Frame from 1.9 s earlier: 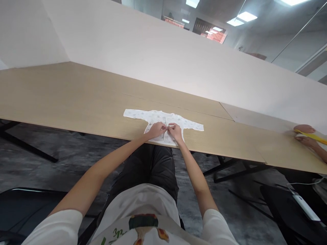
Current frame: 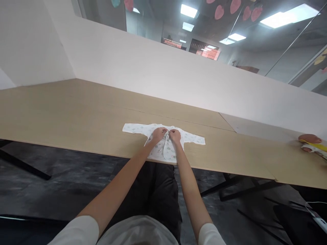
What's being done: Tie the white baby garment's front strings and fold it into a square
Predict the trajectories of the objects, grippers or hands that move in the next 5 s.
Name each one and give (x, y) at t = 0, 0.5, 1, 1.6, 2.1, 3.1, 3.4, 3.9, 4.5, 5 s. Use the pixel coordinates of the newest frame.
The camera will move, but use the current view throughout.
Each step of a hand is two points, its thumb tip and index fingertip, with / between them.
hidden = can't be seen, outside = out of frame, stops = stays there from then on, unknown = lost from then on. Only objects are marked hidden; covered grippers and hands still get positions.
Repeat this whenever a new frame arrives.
left hand: (166, 131)/(167, 131) (166, 131)/(167, 131) (166, 130)/(167, 130) (167, 130)/(168, 131) (165, 130)/(166, 131) (164, 137)/(165, 136) (166, 138)/(166, 137) (165, 136)/(166, 136) stops
right hand: (171, 133)/(169, 132) (170, 132)/(167, 131) (169, 131)/(166, 131) (168, 132)/(167, 132) (168, 132)/(167, 132) (164, 135)/(165, 133) (168, 137)/(166, 132) (170, 137)/(167, 133) (168, 137)/(166, 133) (167, 137)/(167, 133)

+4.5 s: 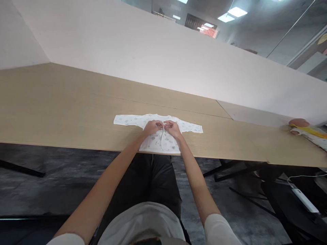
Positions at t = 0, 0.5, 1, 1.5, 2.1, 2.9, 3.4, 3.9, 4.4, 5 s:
right hand: (165, 127)/(163, 123) (164, 127)/(164, 124) (165, 128)/(165, 125) (166, 128)/(163, 128) (162, 135)/(162, 132) (166, 136)/(165, 130) (165, 136)/(163, 131) (164, 136)/(166, 133) (166, 137)/(162, 137) (184, 121)/(182, 121)

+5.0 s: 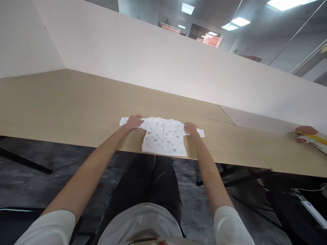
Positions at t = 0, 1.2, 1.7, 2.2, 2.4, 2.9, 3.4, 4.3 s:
left hand: (146, 120)/(145, 117) (132, 135)/(130, 132) (121, 125)/(122, 126) (117, 124)/(115, 120) (118, 126)/(118, 120) (118, 125)/(118, 123) (118, 125)/(118, 123) (166, 127)/(166, 121)
right hand: (185, 125)/(184, 125) (190, 142)/(189, 145) (203, 144)/(200, 140) (202, 140)/(203, 139) (203, 140)/(203, 139) (169, 125)/(170, 124) (159, 132)/(159, 130) (122, 199)/(121, 197)

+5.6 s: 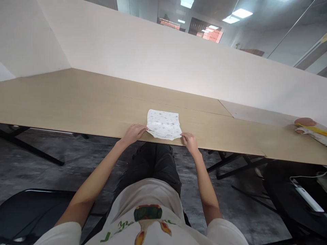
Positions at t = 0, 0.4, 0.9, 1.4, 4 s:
left hand: (146, 130)/(148, 131) (147, 116)/(148, 116) (147, 110)/(148, 111) (149, 114)/(149, 114) (148, 113)/(149, 117)
right hand: (184, 136)/(179, 136) (186, 129)/(182, 126) (180, 114)/(180, 112) (177, 119)/(177, 117) unknown

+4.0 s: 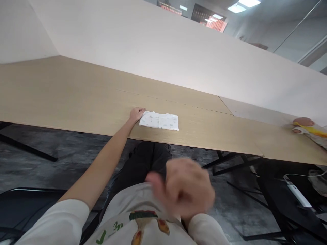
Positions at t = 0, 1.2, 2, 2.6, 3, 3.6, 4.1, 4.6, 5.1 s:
white patterned baby shirt: (159, 120) (170, 88) (162, 126) (160, 122) stops
left hand: (145, 109)/(146, 113) (144, 59)/(142, 62) (134, 112)/(131, 109) (124, 106)/(116, 105) (132, 103)/(133, 102) (160, 113)/(160, 113) stops

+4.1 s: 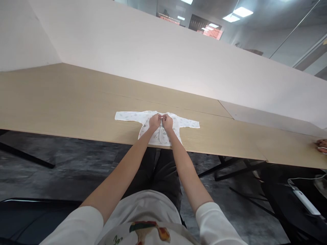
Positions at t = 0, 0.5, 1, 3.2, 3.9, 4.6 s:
left hand: (160, 118)/(162, 118) (161, 118)/(162, 117) (159, 120)/(161, 119) (161, 127)/(160, 129) (161, 132)/(160, 133) (159, 127)/(161, 127)

